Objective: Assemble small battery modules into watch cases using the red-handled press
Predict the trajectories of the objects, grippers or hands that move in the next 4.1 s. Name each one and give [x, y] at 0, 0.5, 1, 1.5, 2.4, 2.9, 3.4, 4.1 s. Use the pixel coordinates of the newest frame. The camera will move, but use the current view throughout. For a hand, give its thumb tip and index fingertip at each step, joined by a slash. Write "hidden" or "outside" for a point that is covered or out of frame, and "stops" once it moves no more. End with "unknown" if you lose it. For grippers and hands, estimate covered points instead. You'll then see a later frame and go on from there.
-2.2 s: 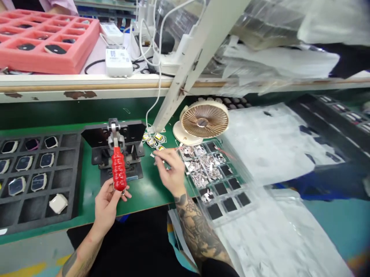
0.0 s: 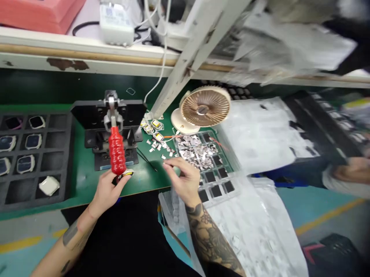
silver watch case with yellow battery: [125, 175] [123, 171] [117, 169] [117, 168] [113, 169] [120, 173] [117, 175] [111, 177]
left hand: [128, 175]/[129, 174] [126, 173]/[126, 174] [119, 170]/[121, 168] [118, 171]/[118, 169] [115, 171]/[116, 167] [123, 177]/[119, 161] unknown
right hand: [165, 164]/[163, 163] [135, 162]/[134, 163] [131, 166]/[130, 166] [126, 163]/[125, 164] [118, 180]/[113, 167] [222, 212]/[221, 206] [239, 241]/[236, 229] [119, 179]/[111, 175]

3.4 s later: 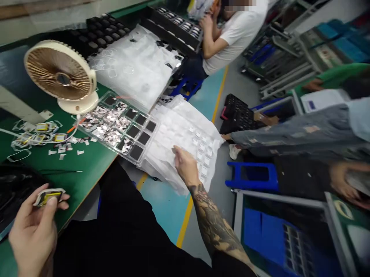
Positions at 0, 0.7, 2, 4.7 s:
silver watch case with yellow battery: [16, 226] outside [11, 237] hidden
white watch back cover: hidden [0, 238] [10, 236] hidden
right hand: [176, 155]/[172, 149] [24, 227]/outside unknown

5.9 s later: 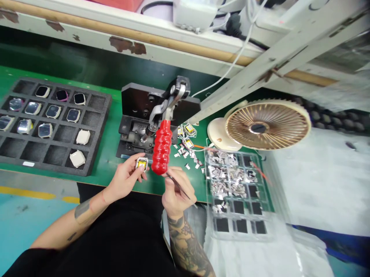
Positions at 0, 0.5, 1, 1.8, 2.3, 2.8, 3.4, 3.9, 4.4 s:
black tweezers: [177, 185] [166, 173] [177, 175] [185, 163] [168, 164] stops
silver watch case with yellow battery: [142, 164] [142, 165] [139, 163] [142, 165] [142, 166] [143, 167] [146, 174] [141, 172] hidden
left hand: [144, 166]/[145, 155] [145, 168]/[147, 155] [144, 168]/[144, 154] [143, 166]/[143, 155] [143, 168]/[142, 157] [143, 169]/[144, 166] [151, 179]/[150, 181] [146, 176]/[138, 181] unknown
right hand: [167, 177]/[166, 171] [155, 169]/[152, 164] [164, 172]/[164, 167] [182, 155]/[177, 147] [224, 162]/[215, 157] [232, 163]/[227, 160] [153, 173]/[152, 170] [141, 182]/[139, 169] outside/[291, 268]

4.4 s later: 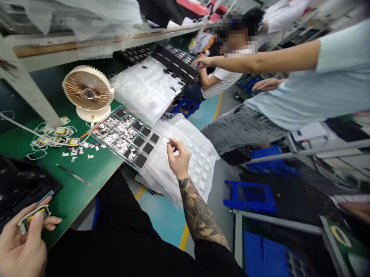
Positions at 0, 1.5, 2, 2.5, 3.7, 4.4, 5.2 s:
silver watch case with yellow battery: hidden hidden hidden outside [32, 198] outside outside
silver watch case with yellow battery: hidden [22, 224] [22, 226] [14, 236] hidden hidden hidden
silver watch case with yellow battery: outside outside outside outside outside hidden [24, 218]
white watch back cover: hidden hidden hidden outside [32, 197] outside outside
white watch back cover: hidden [20, 221] [20, 224] [13, 235] hidden hidden hidden
right hand: [168, 148]/[167, 143] [33, 216]/[21, 210] [11, 205]/[6, 189] [11, 186]/outside [37, 205]/outside outside [64, 185]/[57, 177]

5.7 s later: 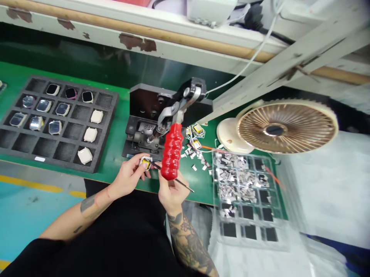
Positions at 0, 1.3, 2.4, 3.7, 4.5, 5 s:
black tweezers: [172, 176] [226, 135] [172, 161] stops
silver watch case with yellow battery: [146, 163] hidden [145, 165] [150, 171] [144, 169] [155, 177]
left hand: [149, 164]/[151, 157] [146, 164]/[147, 155] [147, 167]/[145, 163] [153, 174]/[153, 175] [148, 172]/[143, 176] [164, 186]/[164, 169]
right hand: [160, 171]/[157, 166] [218, 138]/[212, 136] [230, 161]/[225, 159] [158, 169]/[154, 168] [145, 179]/[142, 166] outside

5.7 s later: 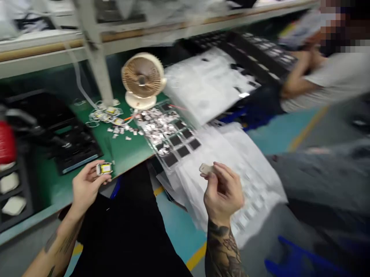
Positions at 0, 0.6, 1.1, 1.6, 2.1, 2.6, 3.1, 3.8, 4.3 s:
red press lever handle: [5, 143] [5, 143] [5, 143] [39, 95] outside outside outside [14, 18] [106, 123]
silver watch case with yellow battery: hidden hidden hidden hidden hidden [97, 151] [72, 166] [0, 215] [1, 216]
silver watch case with yellow battery: [105, 168] [68, 170] [68, 173] [63, 179] [56, 176] [60, 164] [64, 153] [64, 153] hidden
white watch back cover: hidden hidden hidden hidden hidden [96, 151] [71, 165] [0, 215] [0, 215]
white watch back cover: [206, 169] [68, 169] [69, 172] [63, 178] [57, 176] [61, 163] [65, 152] [65, 152] hidden
left hand: [110, 173]/[102, 163] [75, 173]/[76, 162] [75, 176]/[76, 170] [74, 179]/[69, 174] [65, 179]/[61, 169] [76, 154]/[83, 153] [55, 175]/[58, 164] outside outside
right hand: [206, 174]/[207, 167] [82, 170]/[70, 165] [75, 168]/[75, 171] outside [82, 153]/[73, 152] [94, 156]/[82, 147] [70, 174]/[46, 168] outside unknown

